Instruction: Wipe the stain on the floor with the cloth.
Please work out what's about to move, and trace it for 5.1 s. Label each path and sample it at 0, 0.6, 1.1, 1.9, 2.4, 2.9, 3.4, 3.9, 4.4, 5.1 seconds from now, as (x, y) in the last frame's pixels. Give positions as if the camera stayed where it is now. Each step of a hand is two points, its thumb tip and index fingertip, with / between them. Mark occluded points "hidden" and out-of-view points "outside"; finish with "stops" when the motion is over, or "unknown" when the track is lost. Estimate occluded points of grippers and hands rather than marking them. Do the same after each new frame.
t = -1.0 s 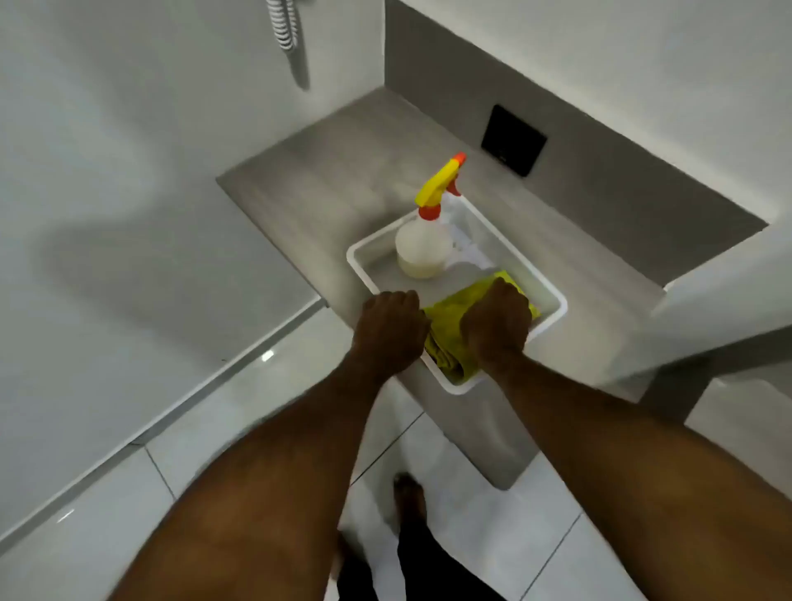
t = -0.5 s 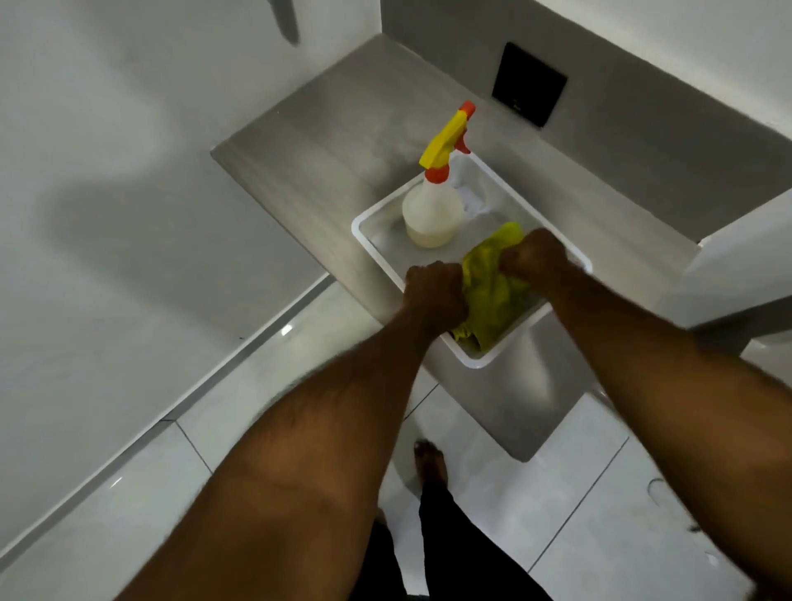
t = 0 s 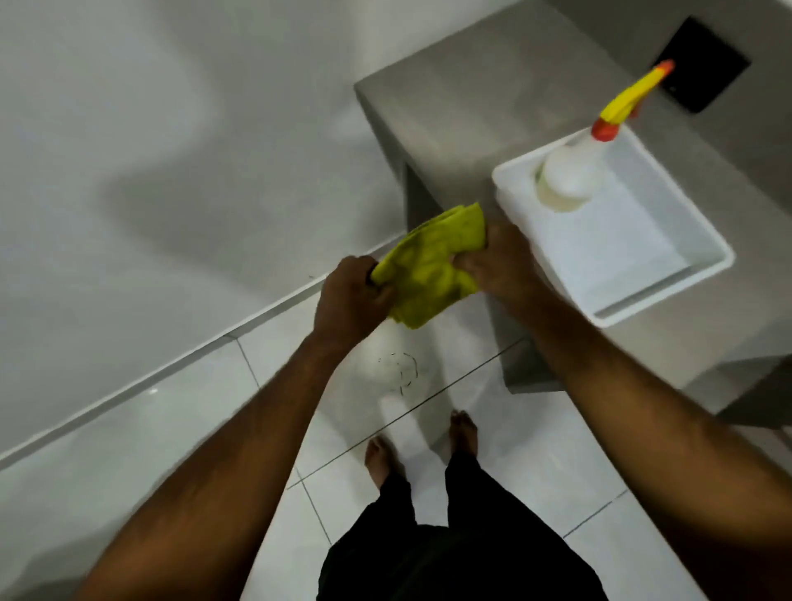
yellow cloth: (429, 264) (415, 356) (415, 382) (388, 368) (387, 381) (394, 375) (406, 377) (421, 371) (380, 361) (428, 373)
left hand: (386, 289)/(378, 289) (358, 412)/(342, 383) (368, 416)/(353, 375) stops
right hand: (454, 258)/(453, 242) (418, 366)/(418, 360) (414, 367)/(420, 351) (374, 373)/(369, 357) (376, 389)/(367, 375) (382, 384)/(375, 368) (396, 387)/(385, 374) (411, 385)/(401, 373) (369, 373)/(360, 362) (415, 376)/(416, 360)

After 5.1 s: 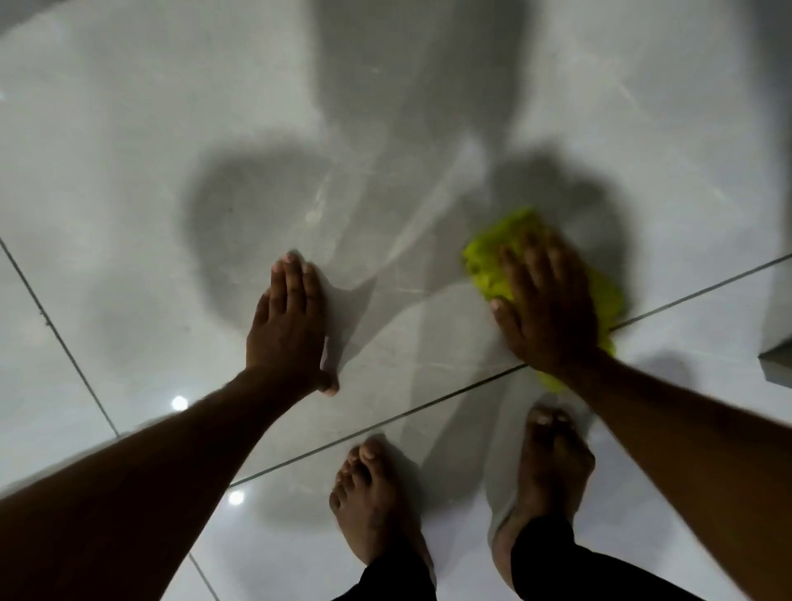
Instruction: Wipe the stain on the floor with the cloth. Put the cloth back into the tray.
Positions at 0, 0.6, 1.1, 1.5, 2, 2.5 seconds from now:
yellow cloth: (542, 291) (473, 326) (482, 327) hidden hidden hidden
left hand: (346, 393)/(302, 259) (344, 391)/(301, 270) (436, 340)/(426, 354) unknown
right hand: (498, 292)/(509, 243) (454, 370)/(413, 336) (508, 322)/(516, 320) unknown

